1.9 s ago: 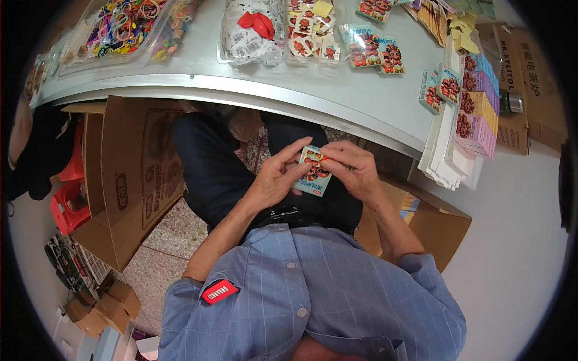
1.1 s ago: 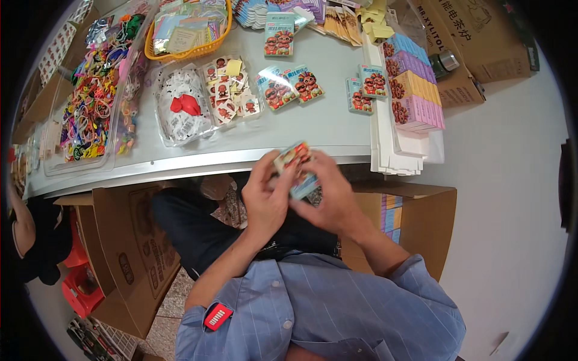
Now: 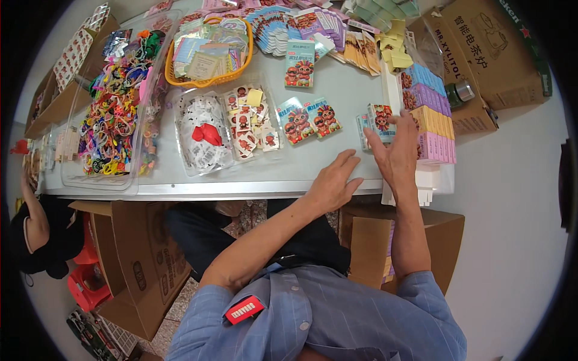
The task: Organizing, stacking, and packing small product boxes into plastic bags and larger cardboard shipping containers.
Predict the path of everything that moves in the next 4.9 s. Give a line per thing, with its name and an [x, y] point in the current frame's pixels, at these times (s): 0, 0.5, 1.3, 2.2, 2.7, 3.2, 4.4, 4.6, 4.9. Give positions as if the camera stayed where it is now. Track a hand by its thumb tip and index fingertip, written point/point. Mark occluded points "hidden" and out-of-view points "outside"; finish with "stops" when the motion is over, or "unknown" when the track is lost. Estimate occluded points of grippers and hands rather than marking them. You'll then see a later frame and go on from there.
teal cartoon product box: [294, 121] [292, 117] [305, 120] [393, 123] [391, 119] [397, 123] stops
teal cartoon product box: [322, 117] [323, 106] [320, 121] [386, 124] stops
teal cartoon product box: [299, 65] [299, 65] [299, 65] [299, 65] [299, 65] [288, 71] [298, 136] [273, 149] [263, 183]
flat teal cartoon carton: [322, 45] [322, 45] [322, 45] [322, 45] [322, 45] [322, 45] [322, 45] [322, 45] [311, 53]
left hand: [358, 182]/[357, 160] [327, 197]/[326, 184] [321, 136]/[305, 121] [380, 174]/[366, 143] [357, 183]/[355, 170] [347, 183]/[351, 170] [306, 173]/[286, 142] [283, 170]/[262, 145] [268, 202]/[252, 181]
right hand: [367, 133]/[389, 118] [294, 131]/[309, 107] [317, 122]/[327, 109] [415, 123]/[429, 103] [382, 126]/[399, 101] [300, 80]/[309, 80] [302, 161]/[313, 154] [302, 129]/[309, 127] [311, 55]/[314, 63]

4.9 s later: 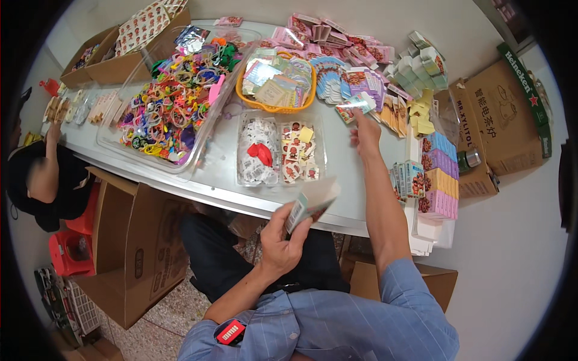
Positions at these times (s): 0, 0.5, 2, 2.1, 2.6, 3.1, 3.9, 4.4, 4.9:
teal cartoon product box: [310, 204] [238, 264] [262, 249] [258, 248] [255, 242] [252, 228] [272, 242] [271, 241] [263, 230]
flat teal cartoon carton: [355, 107] [329, 210] hidden hidden hidden hidden hidden hidden hidden
small beige card packet: hidden hidden hidden hidden [277, 86] [288, 153] [273, 226] [268, 232] hidden
left hand: [303, 223]/[294, 202] [240, 278]/[229, 267] [260, 258]/[253, 241] [256, 256]/[248, 240] [253, 250]/[243, 234] [250, 240]/[239, 221] [270, 254]/[264, 235] [271, 253]/[265, 235] [262, 246]/[253, 228]
right hand: [355, 109]/[355, 117] [331, 216]/[334, 207] [306, 182]/[307, 170] [306, 140]/[309, 129] [276, 93]/[273, 74] [298, 140]/[294, 132] [272, 229]/[264, 216] [273, 238]/[264, 227] [268, 154]/[269, 143]

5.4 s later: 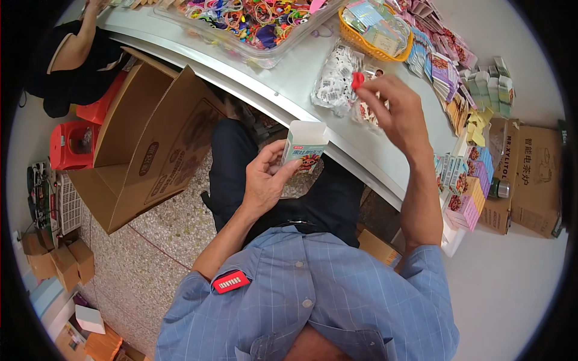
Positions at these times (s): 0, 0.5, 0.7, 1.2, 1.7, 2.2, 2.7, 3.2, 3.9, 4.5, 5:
teal cartoon product box: [304, 149] [306, 162] [307, 166] [308, 167] [318, 163] [314, 157] [322, 154] [313, 154] stops
red balloon: [358, 81] [317, 163] [317, 166] hidden hidden hidden hidden hidden hidden hidden hidden
small white sachet: hidden hidden hidden hidden hidden hidden hidden [335, 95] [339, 115] [339, 97] [339, 86]
left hand: [297, 164]/[293, 142] [308, 173]/[304, 153] [307, 178]/[306, 157] [312, 180]/[311, 161] [309, 177]/[306, 156] [307, 172]/[304, 151] [314, 170]/[311, 148] [306, 169]/[302, 148] stops
right hand: [362, 94]/[364, 88] [330, 164]/[325, 157] [330, 169]/[322, 161] [329, 168]/[323, 158] [369, 110]/[371, 94] [382, 109]/[383, 106] [351, 131]/[349, 124] [341, 99]/[338, 91] [348, 122]/[350, 113] [351, 97]/[346, 84] [343, 94]/[341, 85]

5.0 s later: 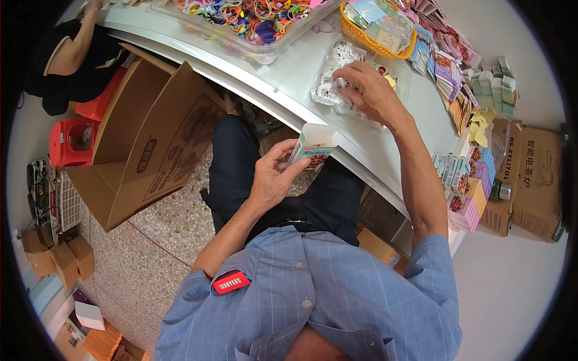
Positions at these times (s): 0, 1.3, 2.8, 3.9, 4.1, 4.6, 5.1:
teal cartoon product box: [313, 148] [312, 133] [273, 141] [268, 136] [261, 130] [295, 143] [332, 193]
small white sachet: [340, 83] [338, 105] hidden hidden hidden hidden hidden
purple plastic toy: [266, 30] [266, 30] [266, 30] [269, 34] outside [301, 134] [329, 176]
left hand: [306, 164]/[302, 143] [305, 150]/[300, 130] [265, 155]/[259, 138] [262, 152]/[257, 135] [256, 146]/[250, 131] [289, 160]/[285, 138] [331, 201]/[335, 185]
right hand: [345, 91]/[343, 82] [350, 107]/[349, 102] [318, 128]/[316, 122] [278, 27]/[277, 25] outside [329, 140]/[319, 131] [338, 220]/[334, 198]

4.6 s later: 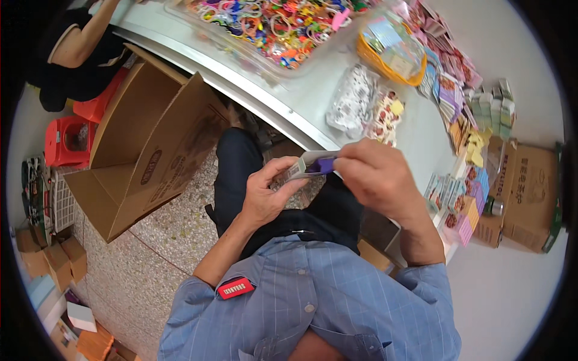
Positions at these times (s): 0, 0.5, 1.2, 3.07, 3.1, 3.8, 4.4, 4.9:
teal cartoon product box: [309, 167] [339, 213] [351, 221] [342, 221] [342, 221] [476, 210] [453, 193] [447, 186]
purple plastic toy: [323, 165] [337, 197] [347, 221] hidden hidden hidden hidden hidden
left hand: [303, 183]/[300, 161] [337, 219]/[341, 204] [340, 228]/[346, 217] [338, 220]/[343, 214] [338, 220]/[343, 213] [454, 192]/[438, 166] [463, 195]/[435, 173] [453, 183]/[436, 173]
right hand: [347, 170]/[340, 163] [345, 239]/[342, 218] [364, 224]/[359, 218] [350, 223]/[350, 215] [350, 223]/[351, 214] [456, 216]/[475, 213] [459, 197]/[462, 194] [449, 191]/[443, 182]

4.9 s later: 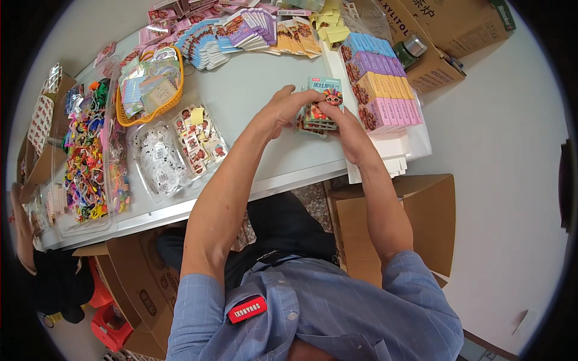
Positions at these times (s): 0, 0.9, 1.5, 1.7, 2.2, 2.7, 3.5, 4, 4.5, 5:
teal cartoon product box: hidden [293, 114] [295, 121] [296, 121] [297, 118] [293, 123] [426, 160] [412, 153] [417, 151] [406, 138]
teal cartoon product box: hidden [294, 137] [293, 142] [296, 142] [294, 138] [281, 139] [414, 163] [399, 156] [404, 153] [392, 140]
teal cartoon product box: hidden [293, 126] [294, 131] [296, 131] [295, 127] [287, 130] [420, 162] [405, 155] [411, 152] [399, 139]
teal cartoon product box: hidden [293, 105] [294, 111] [295, 111] [297, 108] [296, 115] [431, 158] [417, 151] [422, 148] [409, 136]
teal cartoon product box: hidden [293, 95] [292, 100] [294, 101] [296, 100] [302, 107] [438, 158] [423, 149] [428, 146] [416, 134]
teal cartoon product box: [324, 99] [292, 149] [292, 154] [295, 153] [291, 149] [273, 147] [406, 161] [390, 156] [393, 150] [385, 138]
left hand: [320, 93]/[308, 99] [285, 157]/[282, 94] [281, 161]/[286, 103] [281, 160]/[288, 103] [282, 156]/[295, 101] [269, 158]/[264, 115] [408, 193]/[417, 169] [395, 186]/[398, 168] [395, 174]/[401, 148] [390, 158]/[388, 131]
right hand: [324, 105]/[317, 100] [294, 153]/[306, 104] [304, 100]/[292, 92] [303, 102]/[290, 93] [309, 100]/[293, 90] [310, 110]/[304, 109] [439, 174]/[435, 159] [429, 165]/[422, 151] [428, 152]/[433, 138] [417, 133]/[418, 123]

